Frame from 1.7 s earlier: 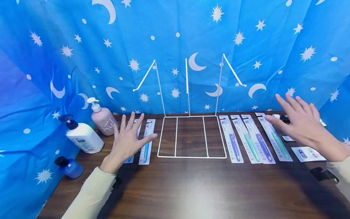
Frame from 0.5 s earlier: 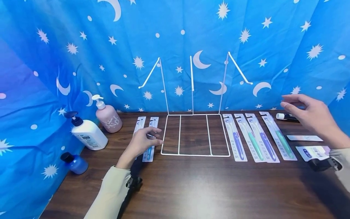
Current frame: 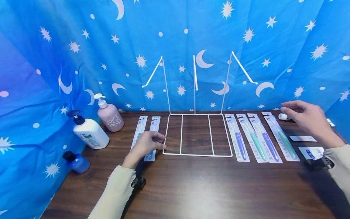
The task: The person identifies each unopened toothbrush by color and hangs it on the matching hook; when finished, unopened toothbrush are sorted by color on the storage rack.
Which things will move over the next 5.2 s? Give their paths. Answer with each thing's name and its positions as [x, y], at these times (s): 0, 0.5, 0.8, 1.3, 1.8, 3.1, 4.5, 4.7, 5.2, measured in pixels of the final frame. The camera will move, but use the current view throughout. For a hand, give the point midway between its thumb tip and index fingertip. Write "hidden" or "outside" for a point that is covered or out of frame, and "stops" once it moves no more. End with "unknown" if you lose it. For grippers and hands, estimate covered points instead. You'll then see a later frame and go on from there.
green toothbrush in package: [280, 136] [280, 136] [280, 136] [280, 136] [279, 136] [284, 122] [256, 118] [254, 114] [246, 103]
right hand: [285, 107] [278, 115] [277, 118] [278, 121] [277, 120] [286, 102] [264, 100] [260, 99] [252, 90]

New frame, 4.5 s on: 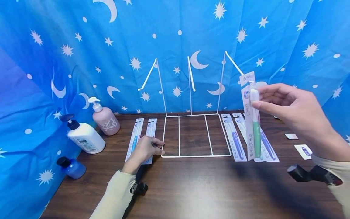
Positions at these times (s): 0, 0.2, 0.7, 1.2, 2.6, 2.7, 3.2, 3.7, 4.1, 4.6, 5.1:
green toothbrush in package: [251, 117] [249, 113] [240, 103] [233, 93] [229, 83] stops
purple toothbrush in package: [265, 141] [265, 141] [265, 141] [265, 141] [265, 141] [265, 141] [265, 141] [261, 137] [262, 138] [270, 134] [271, 117]
right hand: [259, 99] [254, 98] [246, 90] [240, 81] [260, 99] [261, 102] [257, 113] [256, 120] [259, 121] [267, 112] [274, 98]

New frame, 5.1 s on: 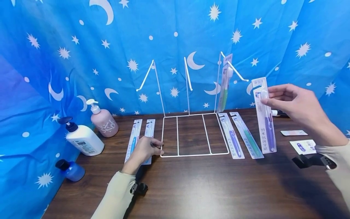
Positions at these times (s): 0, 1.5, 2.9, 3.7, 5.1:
purple toothbrush in package: [265, 116] [199, 120] [189, 95] [187, 91] [187, 91]
right hand: [268, 97] [200, 104] [193, 82] [206, 96] [244, 107]

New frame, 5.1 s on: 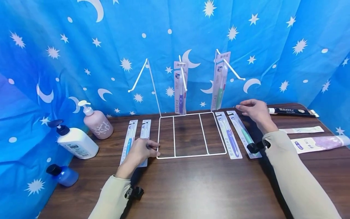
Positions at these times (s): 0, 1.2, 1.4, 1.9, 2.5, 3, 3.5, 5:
green toothbrush in package: [243, 134] [244, 133] [244, 132] [249, 120] [256, 104] [252, 117] [243, 116] [225, 91]
right hand: [240, 105] [239, 118] [241, 116] [249, 99] [267, 81] [263, 92] [252, 96] [245, 78]

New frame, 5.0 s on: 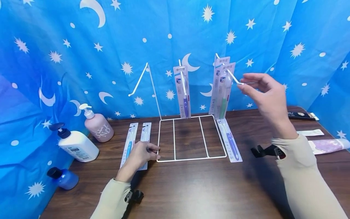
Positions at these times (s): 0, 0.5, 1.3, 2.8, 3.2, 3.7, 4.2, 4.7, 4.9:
purple toothbrush in package: [229, 139] [229, 139] [229, 139] [238, 131] [251, 116] [252, 101] [192, 131] [186, 127] [185, 121]
right hand: [244, 81] [238, 97] [227, 122] [237, 113] [255, 94] [267, 79] [198, 109] [191, 112] [189, 107]

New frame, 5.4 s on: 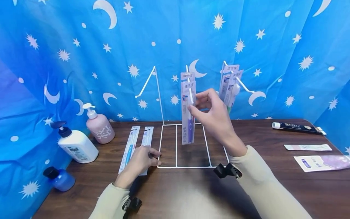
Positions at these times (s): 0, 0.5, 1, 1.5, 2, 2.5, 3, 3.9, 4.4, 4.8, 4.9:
purple toothbrush in package: [188, 113] [188, 106] [190, 102] stops
left hand: [163, 159] [163, 159] [163, 158] [163, 158] [163, 158] [163, 158] [163, 158] [164, 156] [154, 141] [138, 128] [136, 128]
right hand: [195, 103] [194, 96] [198, 101] [220, 121] [231, 135] [230, 148] [228, 154] stops

